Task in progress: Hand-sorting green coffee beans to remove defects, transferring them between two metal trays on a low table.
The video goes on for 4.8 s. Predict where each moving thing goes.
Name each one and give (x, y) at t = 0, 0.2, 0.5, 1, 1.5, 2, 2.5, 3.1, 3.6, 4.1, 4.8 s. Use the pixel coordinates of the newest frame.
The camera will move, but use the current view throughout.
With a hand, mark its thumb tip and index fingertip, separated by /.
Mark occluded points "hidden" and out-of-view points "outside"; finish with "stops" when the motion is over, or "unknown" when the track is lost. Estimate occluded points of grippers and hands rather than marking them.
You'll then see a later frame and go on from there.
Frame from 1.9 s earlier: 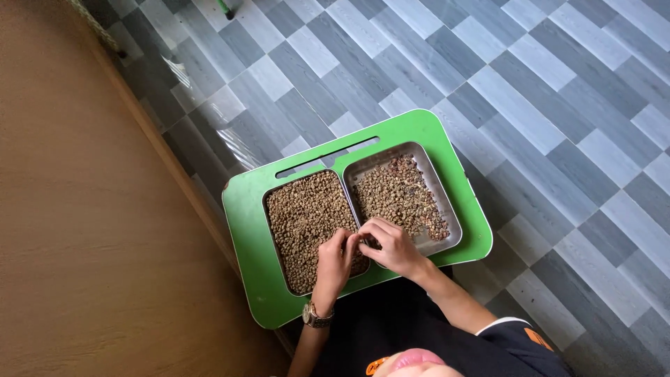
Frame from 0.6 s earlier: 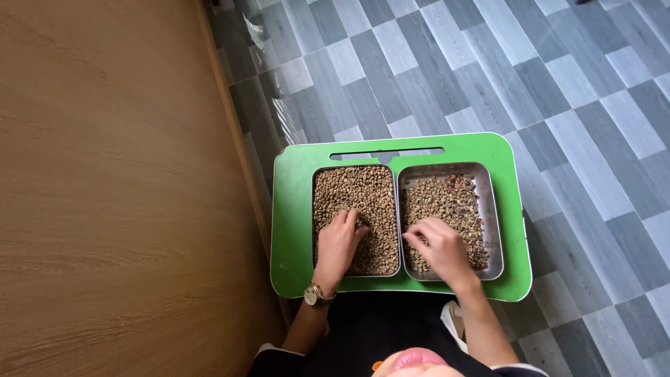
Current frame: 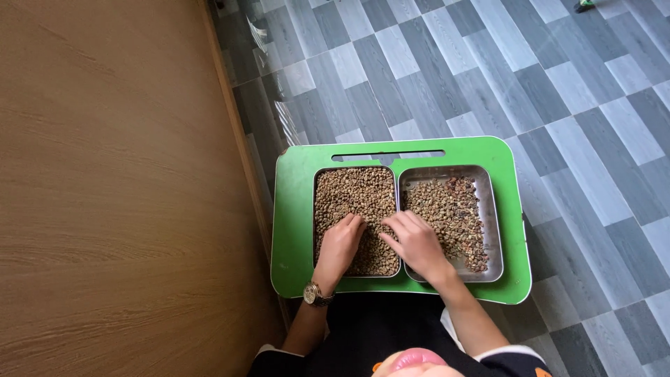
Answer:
green coffee bean: hidden hidden hidden hidden hidden (391, 240) (407, 234) hidden hidden hidden hidden
green coffee bean: hidden hidden hidden hidden hidden hidden hidden hidden (381, 245) (429, 233) hidden
left hand: (365, 224)/(361, 230) (362, 226)/(359, 231) (364, 229)/(361, 231) (365, 231)/(363, 234) (382, 236)/(378, 240) (389, 241)/(386, 243) (392, 244)/(382, 249) (393, 251)/(380, 249) (387, 248)/(373, 248) (367, 231)/(362, 229) (362, 228)/(361, 232)
right hand: (381, 232)/(383, 224) (373, 228)/(375, 220) (372, 227)/(377, 226) (382, 229)/(386, 229) (419, 235)/(422, 228) (392, 242)/(393, 237) (408, 235)/(411, 235) (415, 229)/(417, 231) (383, 246)/(387, 244) (431, 234)/(432, 234) (376, 231)/(377, 221)

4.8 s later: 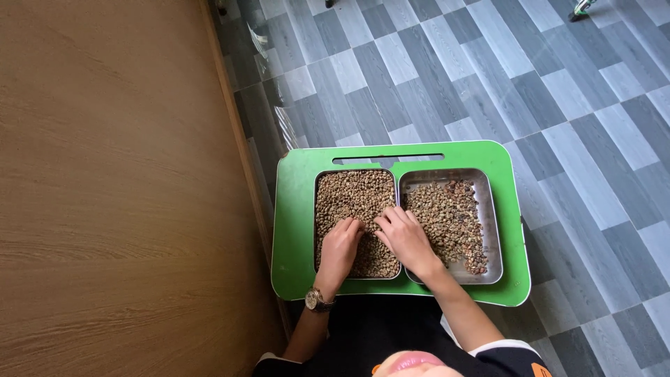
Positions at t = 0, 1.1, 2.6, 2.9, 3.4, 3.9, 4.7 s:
green coffee bean: hidden hidden (365, 234) (365, 238) (445, 220) hidden hidden
green coffee bean: hidden hidden hidden hidden hidden (374, 244) (437, 226)
left hand: (363, 228)/(362, 232) (367, 237)/(363, 240) (363, 236)/(364, 239) (366, 238)/(362, 242) (371, 239)/(365, 243) (375, 243)/(370, 245) (371, 238)/(360, 231)
right hand: (377, 231)/(378, 221) (374, 234)/(378, 233) (367, 236)/(368, 235) (367, 238)/(369, 238) (445, 222)/(444, 220) (376, 245)/(375, 239) (438, 226)/(438, 226)

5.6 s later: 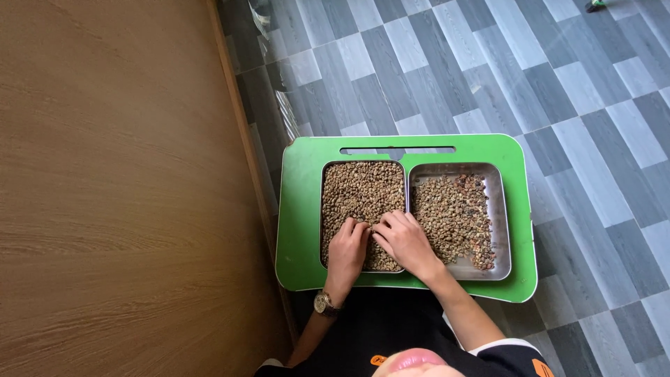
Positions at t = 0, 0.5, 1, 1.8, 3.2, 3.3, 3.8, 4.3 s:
left hand: (371, 230)/(368, 233) (370, 228)/(368, 233) (378, 235)/(372, 237) (406, 284)/(402, 286) (356, 215)/(353, 199) (356, 214)/(353, 200) (364, 214)/(361, 203) (367, 218)/(360, 211)
right hand: (373, 234)/(380, 234) (385, 232)/(389, 231) (434, 235)/(447, 243) (405, 281)/(406, 280) (412, 211)/(412, 203) (385, 215)/(387, 206) (372, 207)/(374, 203) (371, 213)/(374, 209)

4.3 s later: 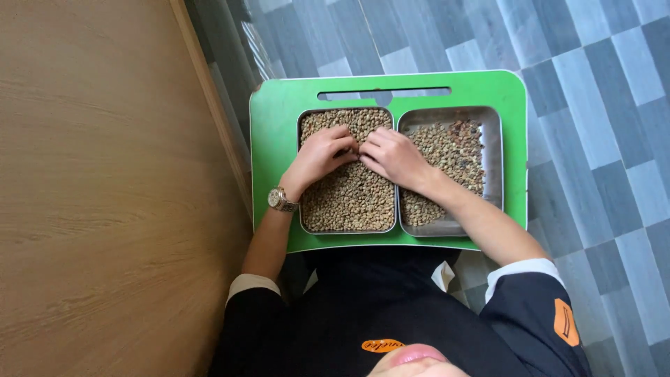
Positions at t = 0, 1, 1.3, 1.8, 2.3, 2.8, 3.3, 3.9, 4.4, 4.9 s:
left hand: (358, 161)/(350, 152) (357, 160)/(349, 155) (370, 173)/(359, 131) (374, 191)/(359, 144) (362, 191)/(349, 167) (353, 179)/(342, 168) (359, 177)/(356, 157) (367, 181)/(343, 149) (364, 180)/(340, 149) (361, 179)/(336, 146)
right hand: (362, 155)/(366, 151) (432, 191)/(424, 173) (430, 183)/(421, 171) (427, 184)/(417, 168) (424, 184)/(414, 169) (375, 197)/(373, 170) (353, 204)/(351, 141) (353, 188)/(338, 154) (345, 159)/(339, 151) (345, 161)/(343, 161)

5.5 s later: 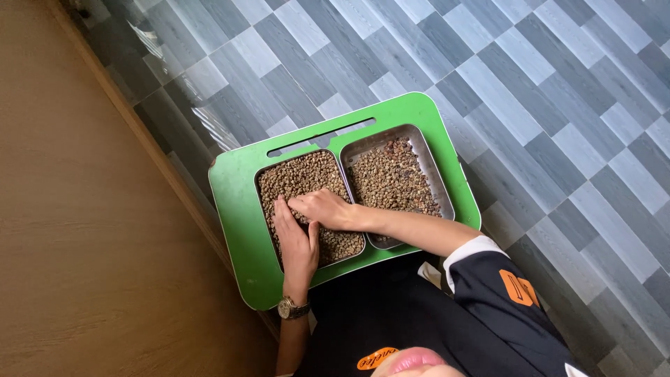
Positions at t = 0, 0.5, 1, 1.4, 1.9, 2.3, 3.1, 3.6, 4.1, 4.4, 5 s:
green coffee bean: hidden hidden hidden hidden hidden hidden hidden (307, 217) (316, 218) (355, 209) hidden
left hand: (316, 219)/(283, 200) (315, 218)/(281, 198) (312, 221)/(288, 198) (324, 229)/(304, 195) (310, 234)/(314, 207) (305, 230)/(315, 206) (313, 223)/(306, 224) (306, 221)/(306, 221) (302, 217)/(303, 216) (306, 216)/(306, 216) (319, 219)/(322, 216)
right hand: (307, 213)/(296, 205) (292, 209)/(288, 201) (290, 208)/(286, 193) (288, 222)/(278, 199) (303, 223)/(298, 203) (325, 219)/(308, 198) (312, 217)/(311, 212) (314, 218)/(314, 217) (318, 217)/(317, 217) (360, 209)/(357, 209) (323, 224)/(319, 214)

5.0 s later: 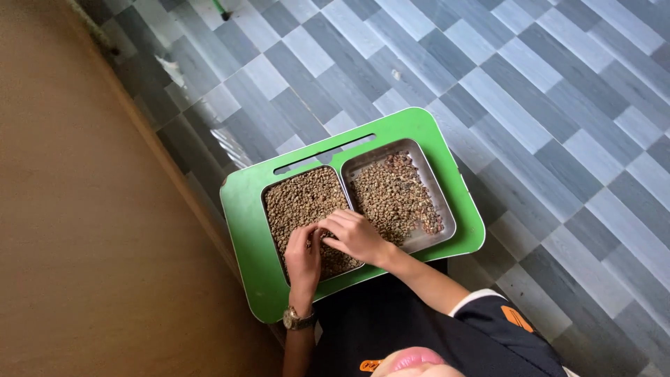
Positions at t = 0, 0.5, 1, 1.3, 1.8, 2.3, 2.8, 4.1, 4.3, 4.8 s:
green coffee bean: (318, 228) (330, 227) (375, 219) hidden hidden hidden hidden hidden hidden hidden
green coffee bean: hidden hidden hidden (341, 229) (338, 231) (376, 216) hidden hidden hidden hidden
left hand: (318, 230)/(321, 228) (327, 228)/(333, 225) (329, 227)/(334, 224) (339, 228)/(339, 227) (339, 234)/(337, 233) (340, 234)/(335, 231) (342, 239)/(339, 238) (317, 235)/(314, 235) (320, 235)/(315, 240) (325, 231)/(314, 248)
right hand: (324, 236)/(319, 226) (333, 229)/(331, 227) (377, 218)/(377, 218) (352, 227)/(355, 225) (337, 231)/(345, 230) (380, 216)/(377, 214) (346, 238)/(346, 234) (368, 225)/(369, 223) (339, 235)/(339, 230) (331, 235)/(332, 231)

